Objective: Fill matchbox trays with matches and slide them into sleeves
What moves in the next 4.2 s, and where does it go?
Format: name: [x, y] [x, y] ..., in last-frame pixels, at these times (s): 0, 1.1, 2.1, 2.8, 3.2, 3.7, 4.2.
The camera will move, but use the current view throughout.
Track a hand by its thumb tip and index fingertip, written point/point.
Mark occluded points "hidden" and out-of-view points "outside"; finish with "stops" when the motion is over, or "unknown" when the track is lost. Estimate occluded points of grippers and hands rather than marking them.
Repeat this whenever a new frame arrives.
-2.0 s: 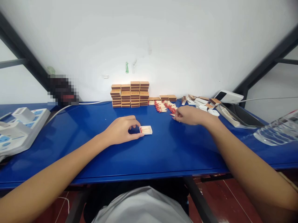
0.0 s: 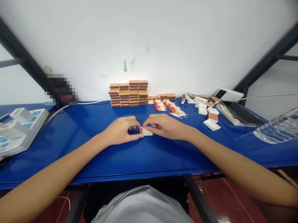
small bunch of red-tipped matches: hidden [175, 114] [173, 113] [172, 115] [172, 116] [170, 116] [144, 130]
right hand: [148, 128]/[145, 130] [182, 117]/[184, 118] [177, 115]/[178, 117] [174, 116]/[176, 117] [176, 118]/[179, 119] [172, 117]/[175, 119] [146, 130]/[149, 132]

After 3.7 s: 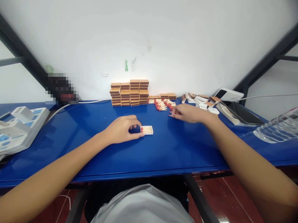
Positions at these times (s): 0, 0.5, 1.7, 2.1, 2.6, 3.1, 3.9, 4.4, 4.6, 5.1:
small bunch of red-tipped matches: [171, 115] [145, 129] hidden hidden hidden hidden hidden hidden hidden hidden
small bunch of red-tipped matches: hidden hidden [174, 112] [173, 112] [172, 113] [146, 127] hidden hidden hidden hidden
red-tipped wooden match: hidden hidden hidden hidden hidden hidden [169, 113] [164, 110] [164, 111] [157, 115]
right hand: [173, 116]/[176, 118] [147, 129]/[149, 131] [175, 113]/[177, 115] [172, 112]/[174, 114] [172, 112]/[173, 114] [148, 125]/[150, 127] [170, 114]/[175, 118] [165, 110]/[165, 111] [165, 111]/[165, 112] [159, 115]/[161, 117]

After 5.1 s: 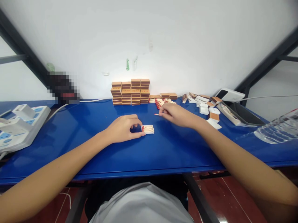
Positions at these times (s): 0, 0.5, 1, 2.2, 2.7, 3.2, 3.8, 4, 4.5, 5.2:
red-tipped wooden match: [158, 115] [148, 128] hidden hidden hidden hidden hidden hidden hidden hidden
red-tipped wooden match: hidden hidden [166, 110] [163, 111] [147, 128] hidden hidden hidden hidden hidden
red-tipped wooden match: hidden hidden hidden hidden hidden hidden [163, 109] [163, 109] [165, 110] [156, 116]
right hand: [160, 114]/[161, 117] [150, 125]/[152, 128] [168, 110]/[167, 110] [164, 110]/[165, 111] [149, 124]/[151, 127] [164, 109]/[163, 110] [164, 110]/[163, 110] [165, 109]/[164, 110] [166, 109]/[167, 110] [160, 115]/[161, 118]

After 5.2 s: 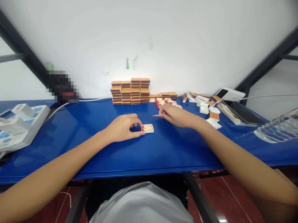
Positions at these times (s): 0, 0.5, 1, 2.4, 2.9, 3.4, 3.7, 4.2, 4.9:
red-tipped wooden match: [156, 116] [148, 126] [148, 127] hidden hidden hidden hidden hidden hidden
right hand: [160, 114]/[161, 117] [153, 124]/[153, 125] [152, 126]/[153, 127] [150, 128]/[151, 129] [151, 129]/[152, 130] [152, 128]/[154, 130] [150, 128]/[153, 129] [150, 124]/[153, 126] [165, 110]/[164, 111]

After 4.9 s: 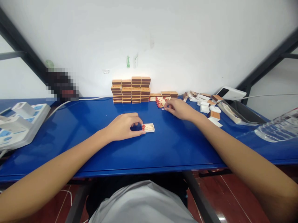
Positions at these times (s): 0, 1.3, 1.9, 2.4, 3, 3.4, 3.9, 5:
red-tipped wooden match: hidden hidden hidden [163, 108] [152, 119] [148, 124] [148, 125] hidden
right hand: [166, 108]/[165, 110] [159, 111]/[158, 112] [167, 109]/[166, 110] [164, 108]/[164, 108] [152, 118]/[154, 119] [150, 123]/[153, 123] [151, 124]/[153, 125] [149, 125]/[149, 127]

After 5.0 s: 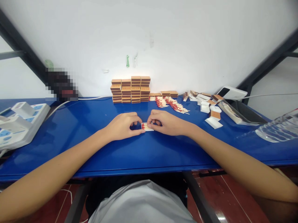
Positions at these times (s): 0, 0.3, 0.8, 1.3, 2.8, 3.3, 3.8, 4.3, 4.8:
right hand: [149, 125]/[148, 127] [152, 123]/[147, 127] [154, 123]/[149, 128] [155, 124]/[151, 127] [149, 125]/[150, 127] [149, 124]/[151, 125] [146, 126]/[147, 125] [155, 114]/[157, 116] [205, 101]/[209, 103]

